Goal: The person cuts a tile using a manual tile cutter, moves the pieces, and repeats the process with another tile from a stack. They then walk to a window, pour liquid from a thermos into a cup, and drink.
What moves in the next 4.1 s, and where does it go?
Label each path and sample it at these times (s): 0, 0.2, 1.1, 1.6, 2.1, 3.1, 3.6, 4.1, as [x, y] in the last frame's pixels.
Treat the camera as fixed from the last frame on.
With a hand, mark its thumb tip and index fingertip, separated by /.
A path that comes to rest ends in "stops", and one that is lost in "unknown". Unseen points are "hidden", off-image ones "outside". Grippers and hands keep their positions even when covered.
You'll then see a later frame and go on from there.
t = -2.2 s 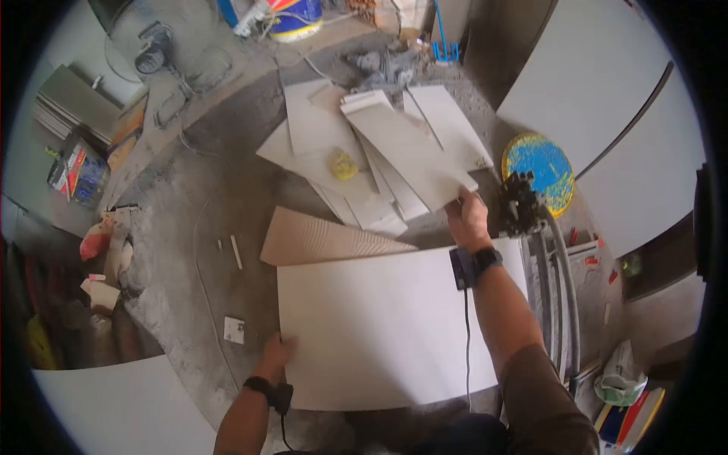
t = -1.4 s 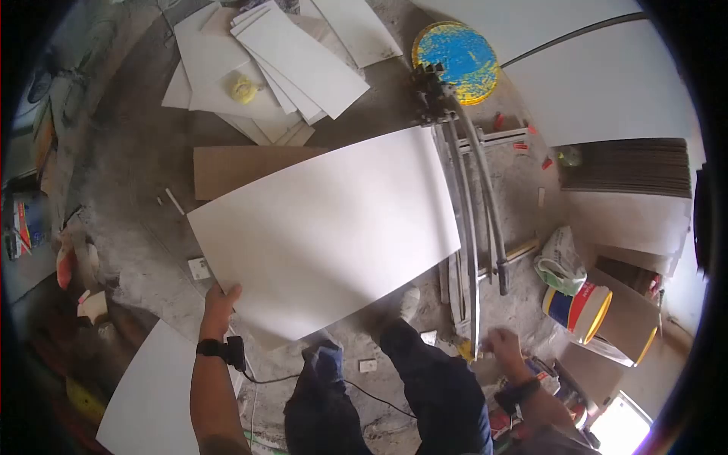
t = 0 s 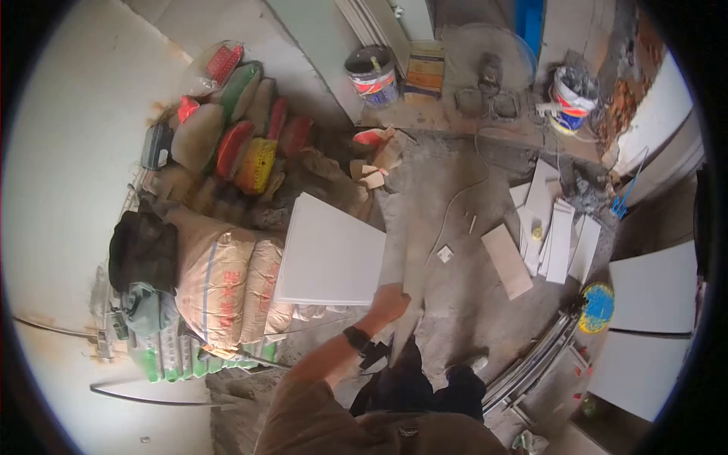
large white tile: [412, 279] [363, 258] [337, 254] [328, 248] [362, 280] hidden hidden hidden
left hand: [407, 295]/[398, 295] [369, 267]/[363, 268] [321, 260]/[316, 261] [309, 259]/[308, 258] [397, 316]/[397, 317] [598, 321]/[595, 322] unknown
right hand: [517, 440]/[513, 442] [510, 428]/[505, 430] [478, 436]/[474, 438] [484, 422]/[483, 424] [509, 447]/[506, 446] outside unknown

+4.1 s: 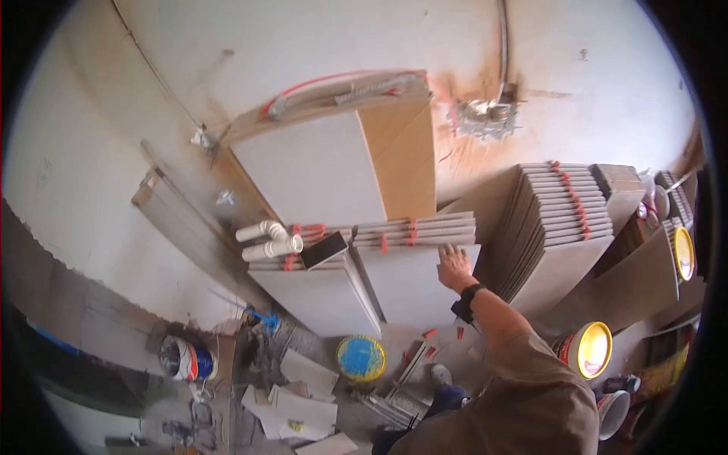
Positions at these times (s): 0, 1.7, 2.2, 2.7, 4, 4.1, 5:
large white tile: [412, 282] hidden [411, 327] [387, 389] outside outside outside

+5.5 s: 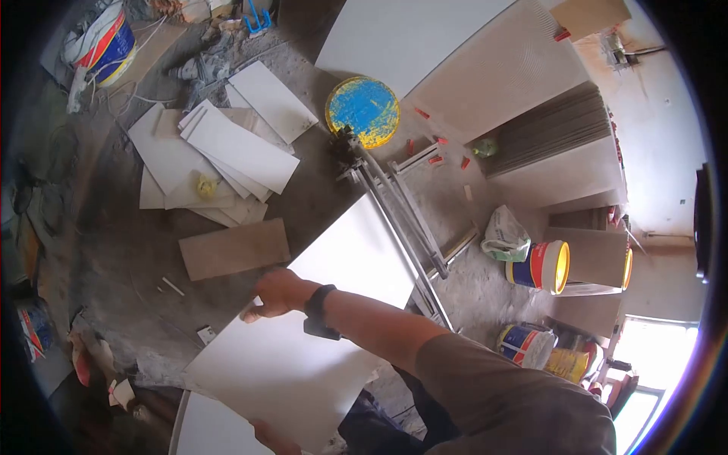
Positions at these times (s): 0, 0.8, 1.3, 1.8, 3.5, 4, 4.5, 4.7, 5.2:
large white tile: [309, 336] [309, 287] [322, 271] [323, 266] hidden [321, 243] [306, 262] [309, 265] [316, 258]
tile cutter sliding handle: [404, 205] [404, 205] [404, 205] [404, 205] [404, 205] [404, 205] [398, 201] [411, 202] [448, 291]
left hand: [258, 420]/[258, 410] [224, 354]/[227, 350] [224, 342]/[223, 336] [228, 339]/[230, 332] unknown
right hand: [251, 321]/[254, 302] [394, 305]/[391, 301] [391, 285]/[385, 285] [392, 284]/[389, 281] unknown

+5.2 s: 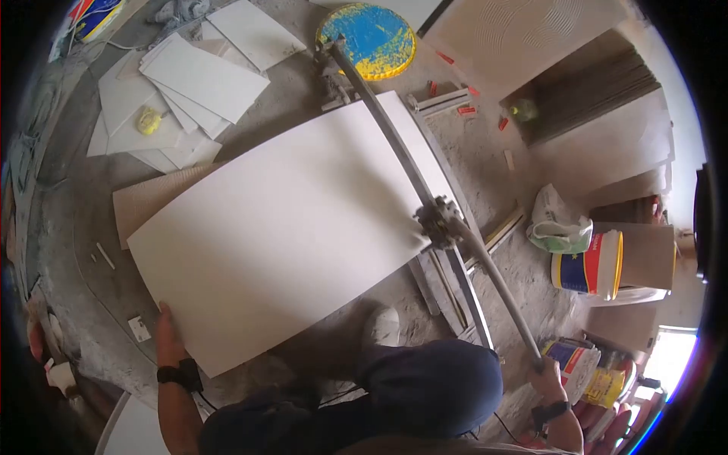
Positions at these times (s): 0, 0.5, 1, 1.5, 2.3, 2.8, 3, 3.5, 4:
large white tile: [290, 233] [297, 227] [303, 225] [293, 231] [291, 228] [282, 231] [282, 234] [190, 246] hidden
tile cutter sliding handle: [500, 290] [497, 301] [490, 300] [423, 135] [429, 136] [432, 136] [431, 140] [419, 174] [419, 174]
left hand: [160, 302]/[176, 299] [162, 305]/[177, 300] [163, 302]/[175, 298] [161, 301]/[177, 298] [162, 303]/[178, 299] [163, 299]/[177, 303] [158, 307]/[173, 312] [109, 358]/[123, 356] unknown
right hand: [531, 371]/[537, 368] [526, 378]/[531, 377] [520, 374]/[524, 372] [479, 244]/[487, 234] [477, 241]/[486, 229] [476, 242]/[484, 231] [475, 241]/[486, 227] [538, 309]/[546, 279] [603, 387]/[597, 377]

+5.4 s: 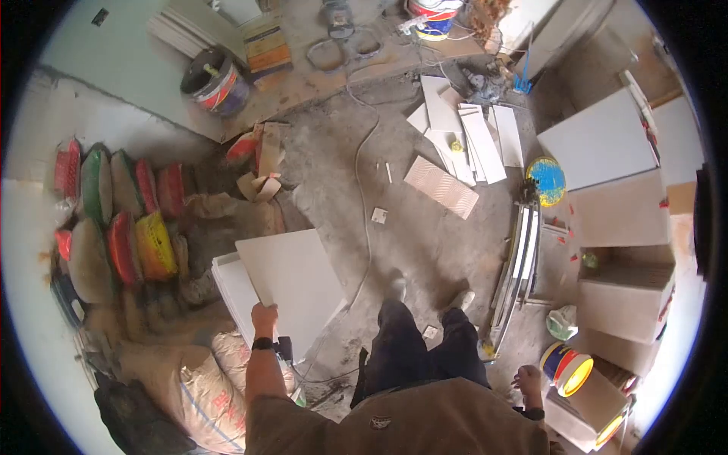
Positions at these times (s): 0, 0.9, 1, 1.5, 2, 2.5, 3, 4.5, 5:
left hand: [273, 306]/[269, 307] [454, 280]/[453, 280] [497, 313]/[497, 314] [557, 387]/[556, 379] [595, 425]/[595, 421] [591, 440]/[590, 438] [590, 454]/[588, 454] outside outside
right hand: [521, 369]/[519, 370] [456, 453]/[452, 451] outside outside outside outside outside outside outside

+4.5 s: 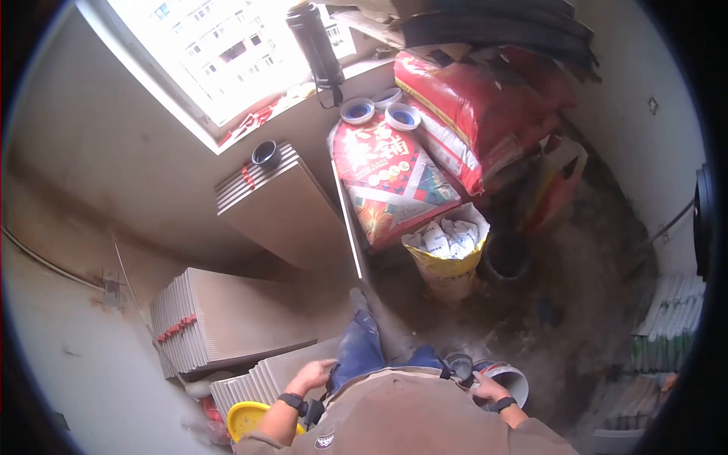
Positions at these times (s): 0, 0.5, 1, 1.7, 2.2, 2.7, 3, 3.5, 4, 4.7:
black thermos cup: [265, 154] [265, 154] [265, 154] [265, 154] [266, 152] [241, 167] [226, 224] [190, 242] [236, 268] [193, 220]
left hand: [330, 376]/[336, 361] [313, 311]/[322, 306] [256, 208]/[244, 196] [268, 163]/[250, 145] [268, 158]/[251, 142] [249, 174]/[225, 156] [234, 230]/[209, 217] [178, 234]/[189, 239] [225, 254]/[226, 268] [200, 230]/[174, 207]
right hand: [466, 389]/[471, 373] [416, 343]/[417, 344] [394, 296]/[398, 305] [386, 343]/[387, 345] [385, 313]/[387, 318] [390, 310]/[391, 314] [417, 310]/[417, 313] [417, 280]/[419, 285] [420, 312]/[420, 316] [428, 314]/[427, 318]

